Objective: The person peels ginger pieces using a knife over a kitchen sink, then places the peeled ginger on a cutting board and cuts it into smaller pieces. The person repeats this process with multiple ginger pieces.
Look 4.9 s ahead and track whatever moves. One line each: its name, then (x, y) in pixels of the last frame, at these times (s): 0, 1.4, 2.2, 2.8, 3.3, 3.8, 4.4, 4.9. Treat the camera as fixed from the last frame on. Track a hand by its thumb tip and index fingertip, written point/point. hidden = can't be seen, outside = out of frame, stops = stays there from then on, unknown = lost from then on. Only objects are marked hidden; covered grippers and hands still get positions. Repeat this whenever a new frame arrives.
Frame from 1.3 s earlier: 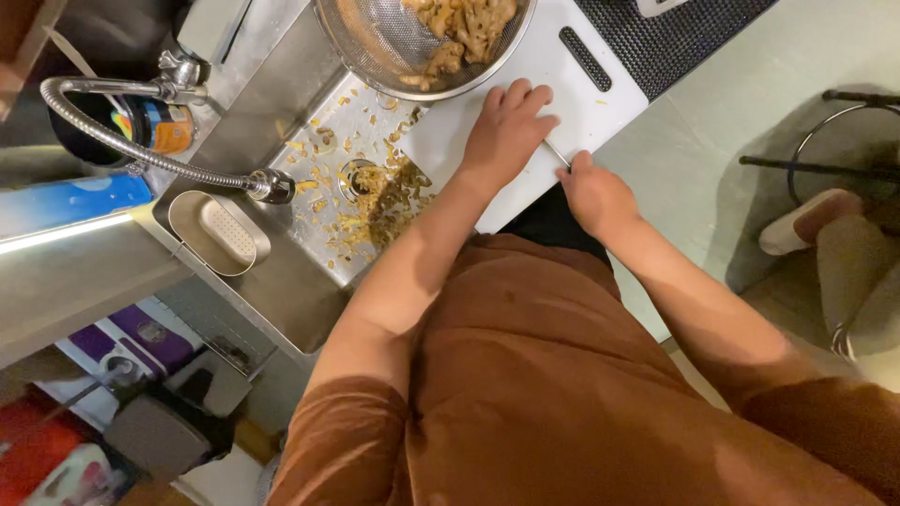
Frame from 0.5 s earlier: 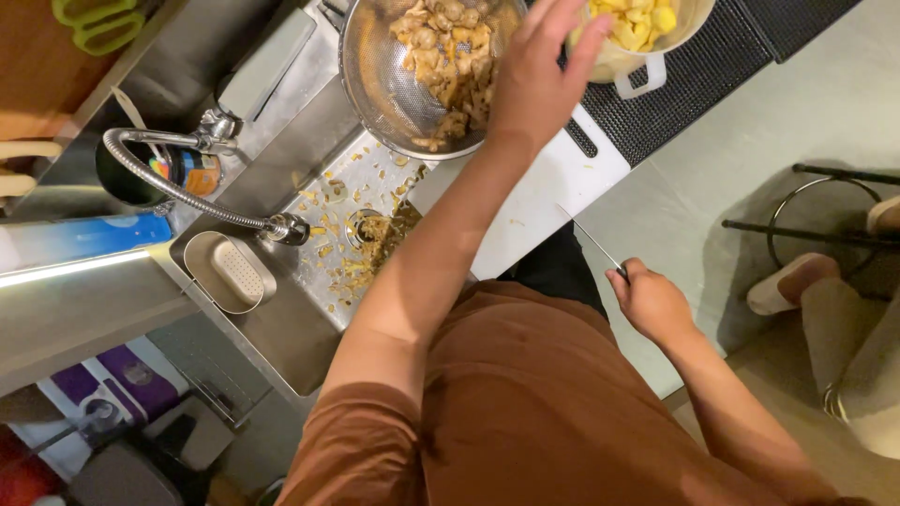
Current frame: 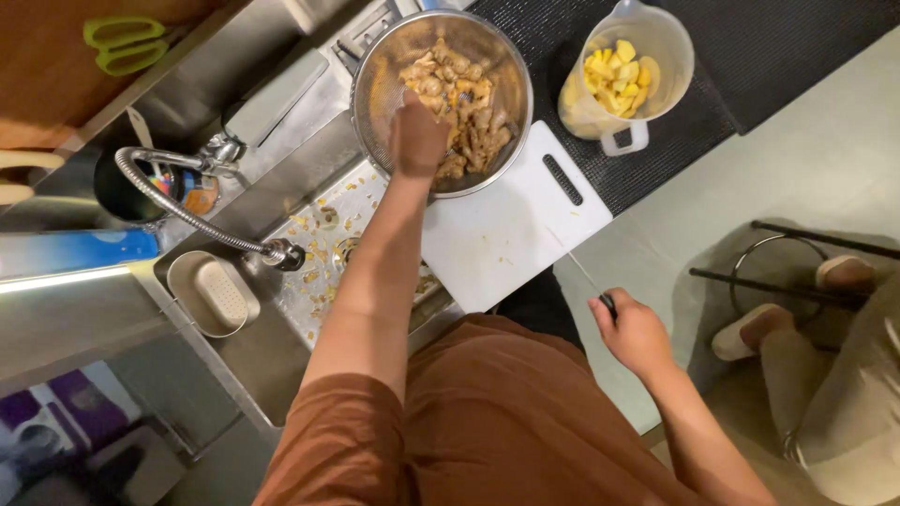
black-handled kitchen knife: (586, 275) (567, 250) (567, 252) (559, 266) (546, 266) (560, 257) (561, 260) (564, 264)
small knobby ginger root: hidden (403, 138) (431, 144) (519, 238) (517, 238) (498, 253) hidden hidden
left hand: (448, 124)/(420, 104) (421, 132)/(428, 134) (451, 145)/(441, 129) (511, 242)/(501, 226) (512, 242)/(502, 228) (496, 244)/(504, 244) (422, 117)/(389, 80) (430, 127)/(432, 115)
right hand: (591, 304)/(607, 310) (576, 284)/(590, 288) (575, 286)/(585, 285) (569, 306)/(580, 307) (558, 307)/(570, 308) (570, 296)/(581, 304) (572, 299)/(586, 310) (576, 305)/(592, 321)

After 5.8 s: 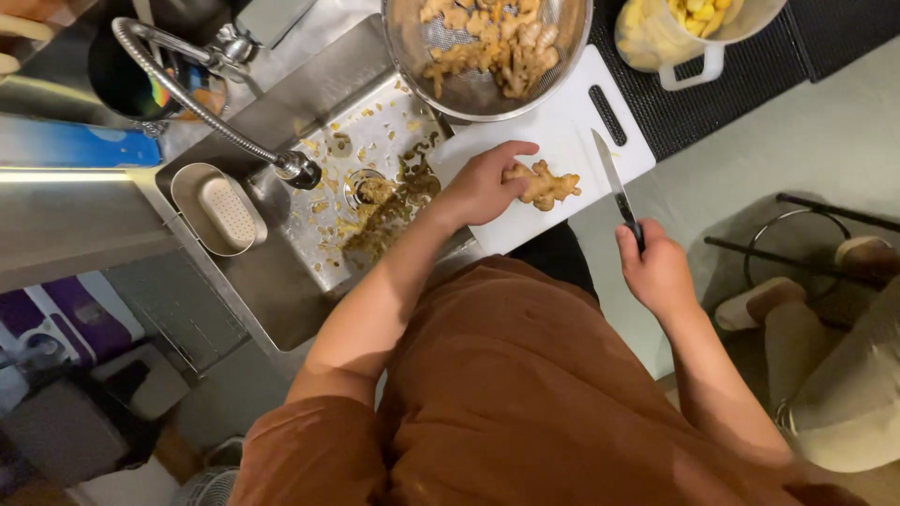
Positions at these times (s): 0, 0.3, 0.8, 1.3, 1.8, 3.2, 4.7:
black-handled kitchen knife: (619, 190) (598, 201) (574, 204) (560, 180) (553, 204) (550, 192) (536, 205)
thick ginger piece: (539, 184) (558, 173) (548, 180) (529, 181) (517, 171) (513, 169) (506, 177)
left hand: (520, 181)/(532, 145) (555, 188)/(543, 159) (551, 191)/(538, 170) (521, 187)/(535, 166) (513, 186)/(503, 158) (501, 179)/(507, 151) (514, 197)/(500, 177)
right hand: (621, 231)/(630, 238) (601, 244)/(607, 248) (576, 249)/(590, 255) (567, 221)/(583, 231) (561, 242)/(580, 249) (557, 234)/(574, 245) (557, 243)/(577, 249)

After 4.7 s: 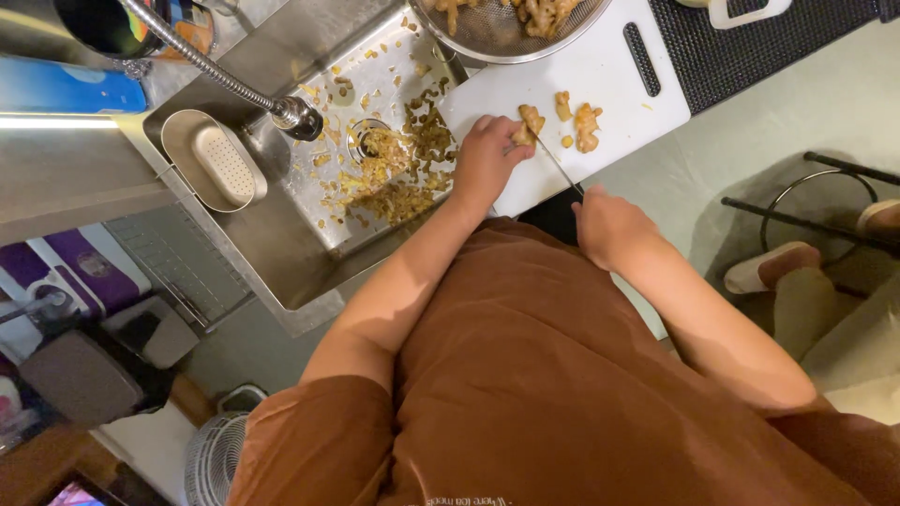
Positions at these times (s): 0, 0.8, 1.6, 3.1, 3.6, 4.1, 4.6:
black-handled kitchen knife: (557, 163) (579, 149) (513, 199) (329, 361) (183, 463) (225, 461) outside
thick ginger piece: (525, 131) (525, 131) (494, 184) (315, 327) (189, 408) (199, 455) outside
small ginger knob: (532, 115) (560, 104) (507, 150) hidden hidden hidden hidden
left hand: (533, 153)/(518, 131) (526, 165)/(519, 124) (498, 215)/(475, 152) (347, 364)/(305, 322) (228, 430)/(187, 405) (212, 472)/(191, 441) outside
right hand: (578, 206)/(598, 212) (585, 189)/(600, 203) (553, 237)/(521, 198) (360, 384)/(322, 332) (219, 487)/(167, 442) (242, 472)/(189, 444) outside

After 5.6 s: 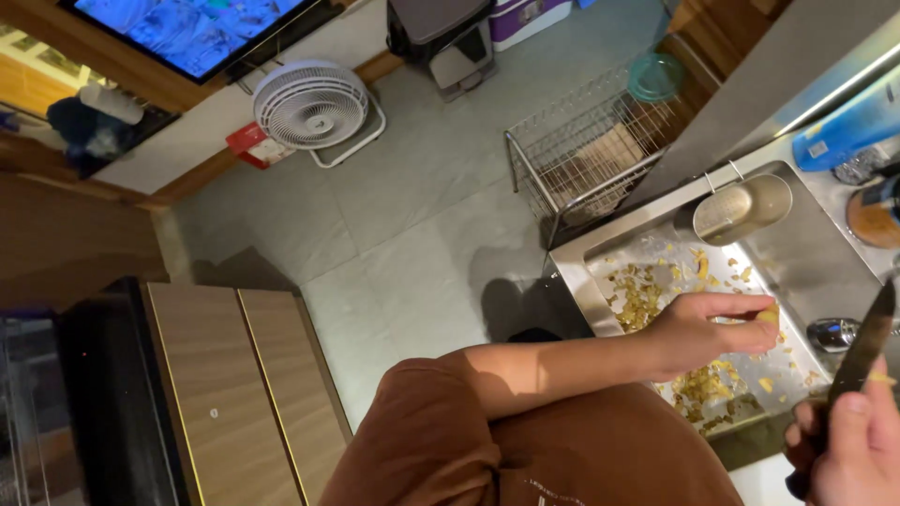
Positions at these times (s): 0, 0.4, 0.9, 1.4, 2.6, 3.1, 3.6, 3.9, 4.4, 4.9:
black-handled kitchen knife: (858, 365) (811, 344) (799, 367) (799, 375) (870, 363) (812, 376) (823, 405) (821, 389) outside (821, 411)
thick ginger piece: (768, 318) (753, 315) (788, 343) (810, 357) (791, 336) (839, 352) (869, 383) (880, 383) (851, 387) (882, 384)
left hand: (773, 338)/(774, 305) (759, 331)/(760, 301) (775, 362)/(789, 324) (781, 372)/(789, 347) (781, 357)/(798, 321) (810, 373)/(830, 336) (829, 398)/(875, 366) (840, 408)/(881, 376) (828, 400)/(868, 370) (838, 407)/(882, 366)
right hand: (856, 392)/(874, 352) (810, 374)/(846, 353) (804, 402)/(813, 353) (790, 411)/(820, 366) (856, 393)/(830, 353) (816, 422)/(886, 378) (827, 444)/(885, 388) (828, 433)/(871, 387) outside (832, 451)/(888, 403)

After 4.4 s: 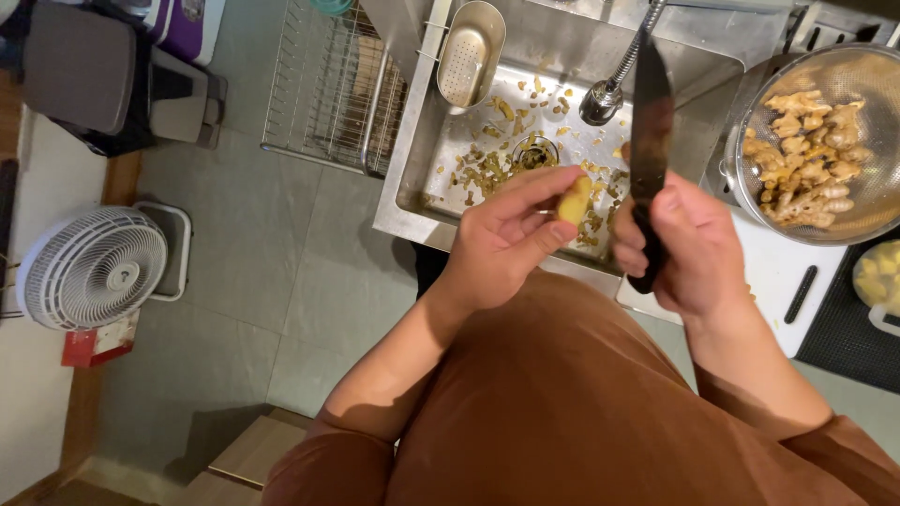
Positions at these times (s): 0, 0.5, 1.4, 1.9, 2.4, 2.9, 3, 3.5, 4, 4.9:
black-handled kitchen knife: (648, 157) (582, 230) (586, 236) (574, 209) (632, 140) (624, 169) (609, 156) (590, 225) (568, 251) (568, 246)
thick ginger piece: (574, 202) (580, 189) (579, 197) (575, 199) (571, 200) (560, 192) (558, 189) (581, 193) (569, 202) (577, 208)
left hand: (568, 229)/(574, 177) (571, 235)/(570, 174) (570, 232)/(569, 182) (587, 236)/(584, 197) (575, 231)/(569, 174) (570, 222)/(557, 165) (568, 220)/(555, 161) (581, 246)/(565, 168) (562, 231)/(553, 179) (574, 238)/(568, 190)
right hand: (661, 198)/(621, 173) (611, 255)/(614, 182) (615, 262)/(604, 182) (600, 246)/(601, 184) (652, 186)/(608, 171) (638, 194)/(630, 150) (635, 203)/(628, 150) (622, 261)/(597, 200) (594, 279)/(590, 213) (595, 276)/(593, 226)

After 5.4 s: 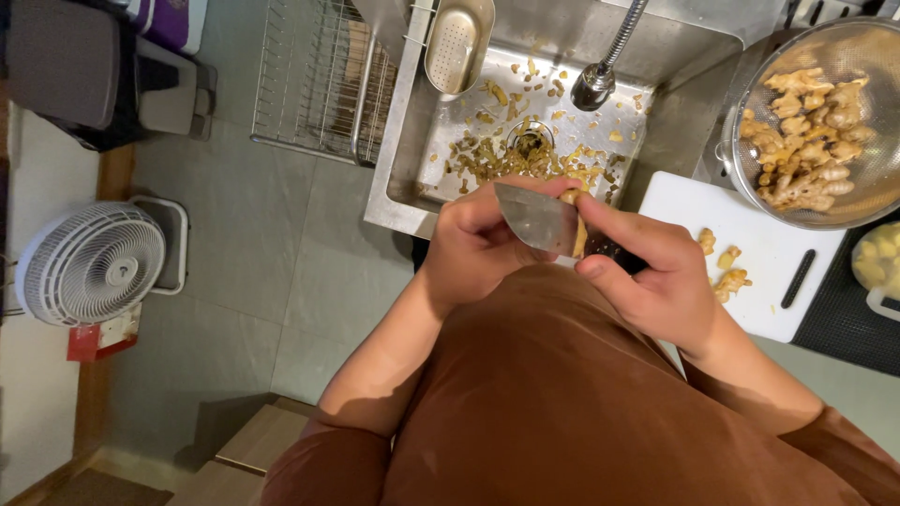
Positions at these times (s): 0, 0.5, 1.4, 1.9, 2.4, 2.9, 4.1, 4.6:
black-handled kitchen knife: (560, 226) (575, 194) (559, 235) (563, 231) (563, 227) (568, 215) (569, 223) (573, 215)
thick ginger piece: (572, 198) (569, 217) (559, 187) (567, 188) (572, 188) (585, 189) (568, 185) (569, 180)
left hand: (570, 258)/(564, 199) (558, 237)/(560, 183) (546, 226)/(539, 168) (567, 245)/(551, 171) (560, 236)/(553, 175) (570, 240)/(567, 190) (560, 222)/(554, 162) (563, 222)/(554, 171)
right hand: (584, 263)/(590, 205) (594, 232)/(595, 180) (585, 258)/(578, 186) (587, 260)/(589, 196) (583, 259)/(588, 200) (589, 246)/(622, 172) (602, 245)/(611, 166) (590, 246)/(595, 174)

